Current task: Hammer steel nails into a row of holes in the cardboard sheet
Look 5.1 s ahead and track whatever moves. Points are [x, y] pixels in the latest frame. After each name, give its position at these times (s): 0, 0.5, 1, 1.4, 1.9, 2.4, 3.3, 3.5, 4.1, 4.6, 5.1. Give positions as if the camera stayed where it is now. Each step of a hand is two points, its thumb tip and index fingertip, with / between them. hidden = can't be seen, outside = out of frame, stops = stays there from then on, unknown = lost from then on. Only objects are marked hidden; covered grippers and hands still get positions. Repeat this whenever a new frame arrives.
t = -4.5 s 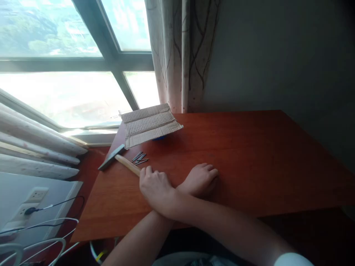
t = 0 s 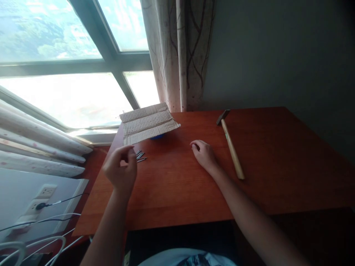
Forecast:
perforated cardboard sheet: [149, 123] [148, 122] [159, 128] [180, 147] [184, 153] stops
left hand: [140, 149]/[142, 146] [123, 112]/[134, 118] [143, 122]/[144, 119] [165, 139]/[168, 135] [161, 137]/[166, 136] [135, 153]/[135, 152] [136, 156]/[136, 155] [132, 153]/[133, 151] [145, 156]/[146, 152] [140, 160]/[138, 151] [140, 157]/[140, 152]
right hand: [194, 146]/[190, 146] [193, 146]/[189, 147] [204, 137]/[199, 136] [202, 142]/[197, 138] [190, 157]/[183, 148] stops

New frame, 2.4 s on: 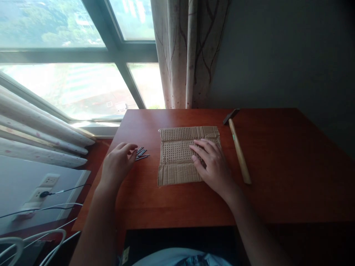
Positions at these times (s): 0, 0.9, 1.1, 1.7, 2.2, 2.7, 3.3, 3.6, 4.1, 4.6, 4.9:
left hand: [137, 150]/[138, 148] [138, 153]/[138, 152] [134, 149]/[135, 147] [147, 153]/[149, 149] [142, 157]/[140, 147] [142, 154]/[142, 148] [151, 150]/[148, 146] [150, 150]/[150, 148] [149, 149]/[147, 146] [147, 149]/[146, 148] [147, 149]/[144, 146]

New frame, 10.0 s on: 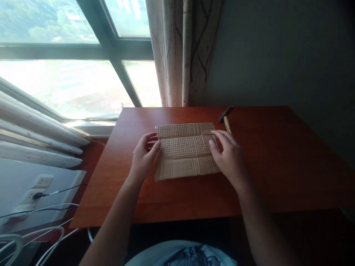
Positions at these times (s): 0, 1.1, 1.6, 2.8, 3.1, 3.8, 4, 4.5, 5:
left hand: [161, 142]/[158, 136] [159, 143]/[155, 137] [157, 140]/[152, 134] [188, 148]/[192, 139] [187, 148]/[191, 138] [178, 148]/[183, 140] [178, 150]/[183, 140] [160, 144]/[164, 136] [140, 153]/[139, 153]
right hand: [211, 142]/[208, 133] [209, 135]/[208, 131] [208, 135]/[207, 131] [202, 138]/[195, 134] [199, 139]/[195, 134] [201, 140]/[196, 136] [201, 141]/[196, 136] [202, 141]/[198, 136] [213, 138]/[208, 132]

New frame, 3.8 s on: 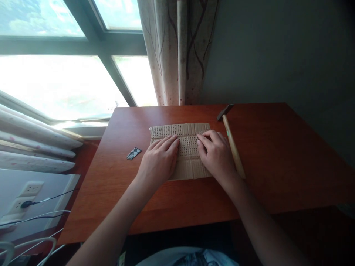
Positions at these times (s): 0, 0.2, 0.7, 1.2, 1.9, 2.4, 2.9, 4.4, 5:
wooden-handled hammer: [231, 139] [231, 139] [231, 139] [231, 139] [231, 139] [231, 138] [226, 132] stops
single steel nail: hidden hidden hidden hidden hidden hidden [130, 144] [196, 127] [196, 128]
left hand: [176, 151]/[181, 141] [176, 152]/[181, 142] [156, 147]/[160, 139] [135, 156]/[134, 157] [139, 154]/[138, 154] [140, 156]/[136, 160] [133, 147]/[130, 143] [194, 127]/[196, 127] [194, 128]/[196, 128]
right hand: [200, 141]/[195, 137] [200, 142]/[195, 137] [201, 142]/[196, 137] [213, 139]/[207, 133] [227, 137]/[231, 127] [223, 138]/[227, 130] [220, 129]/[218, 130] stops

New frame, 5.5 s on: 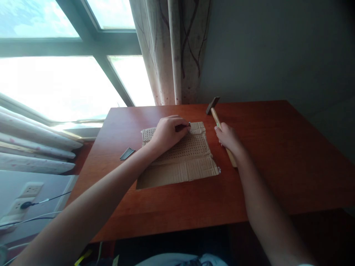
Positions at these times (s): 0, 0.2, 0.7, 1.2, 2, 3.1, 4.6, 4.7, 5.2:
wooden-handled hammer: [222, 132] [222, 132] [227, 123] [227, 126] [227, 130] [220, 132] [235, 98] [228, 97] [229, 103]
left hand: [188, 128]/[189, 129] [188, 128]/[189, 129] [188, 128]/[190, 130] [187, 128]/[190, 130] [188, 131]/[190, 133] [186, 142]/[187, 131] [185, 133]/[180, 130] [184, 132]/[179, 132] [184, 130]/[180, 131]
right hand: [216, 127]/[217, 131] [215, 127]/[218, 133] [226, 129]/[240, 141] [229, 133]/[244, 144] [228, 137]/[242, 147] [224, 142]/[233, 149] [224, 105]/[229, 121] [219, 102]/[224, 118] [219, 107]/[221, 121]

